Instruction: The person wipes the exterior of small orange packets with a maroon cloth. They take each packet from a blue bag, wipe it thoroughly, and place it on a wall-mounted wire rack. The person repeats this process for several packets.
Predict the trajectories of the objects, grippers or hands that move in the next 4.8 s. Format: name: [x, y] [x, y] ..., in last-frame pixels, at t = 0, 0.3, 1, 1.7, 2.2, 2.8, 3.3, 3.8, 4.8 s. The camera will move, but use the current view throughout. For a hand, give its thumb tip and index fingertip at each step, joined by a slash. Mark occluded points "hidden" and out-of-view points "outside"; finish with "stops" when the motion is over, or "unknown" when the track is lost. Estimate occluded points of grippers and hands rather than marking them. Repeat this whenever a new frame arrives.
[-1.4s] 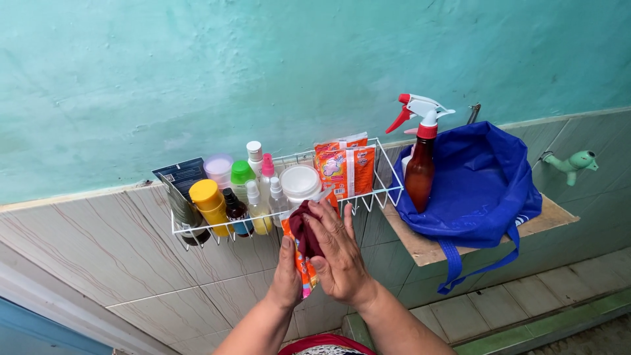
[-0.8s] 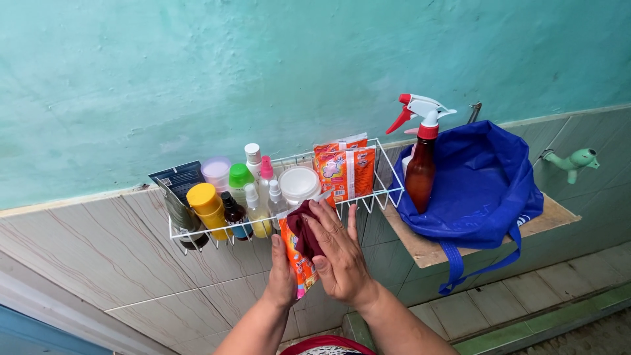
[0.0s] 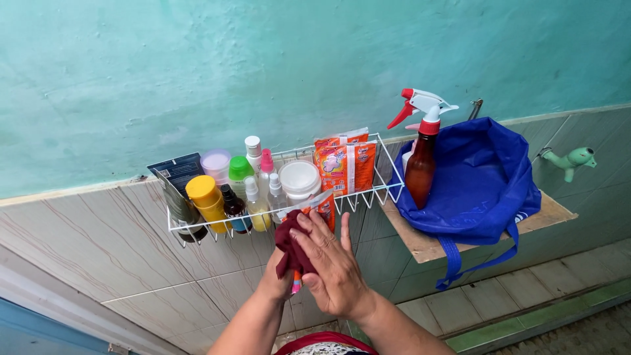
small orange packet: [306, 242] [310, 252] [295, 250] [273, 227] [293, 241] [272, 224] [288, 237] [302, 243] [311, 226]
maroon cloth: [295, 245] [296, 233] [299, 231] [290, 250] [314, 214] [297, 258] [300, 254] [343, 236] [330, 251]
left hand: [299, 262]/[297, 233] [303, 258]/[310, 240] [268, 238]/[294, 221] [254, 238]/[276, 217] [281, 232]/[300, 225] [249, 227]/[273, 209] [273, 239]/[296, 223] [278, 243]/[301, 233] [314, 273]/[314, 215]
right hand: [306, 273]/[293, 231] [306, 255]/[295, 216] [301, 257]/[299, 211] [297, 281]/[291, 235] [316, 242]/[313, 198] [308, 269]/[293, 250] [305, 258]/[286, 234] [343, 233]/[338, 204] [314, 266]/[327, 232]

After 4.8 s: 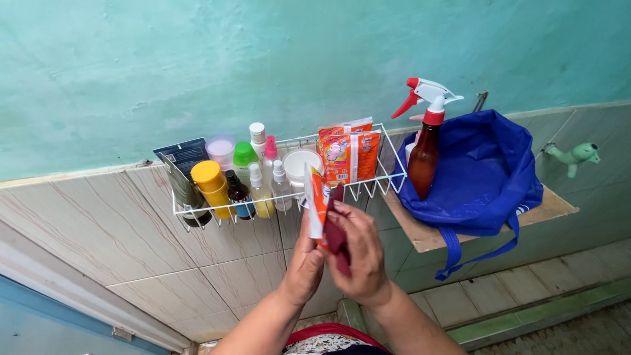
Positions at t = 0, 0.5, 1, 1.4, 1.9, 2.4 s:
small orange packet: [318, 207] [309, 229] [310, 239] [307, 208] [314, 227] [323, 228]
maroon cloth: [336, 232] [315, 214] [306, 203] [295, 226] [327, 200] [333, 196]
left hand: [320, 252]/[321, 198] [294, 236]/[318, 212] [293, 227]/[320, 210] [271, 209]/[305, 203] [291, 206]/[325, 202] [298, 207]/[336, 207]
right hand: [321, 246]/[334, 213] [306, 255]/[300, 216] [307, 233]/[298, 190] [285, 271]/[276, 228] [331, 221]/[327, 184] [334, 215]/[327, 182]

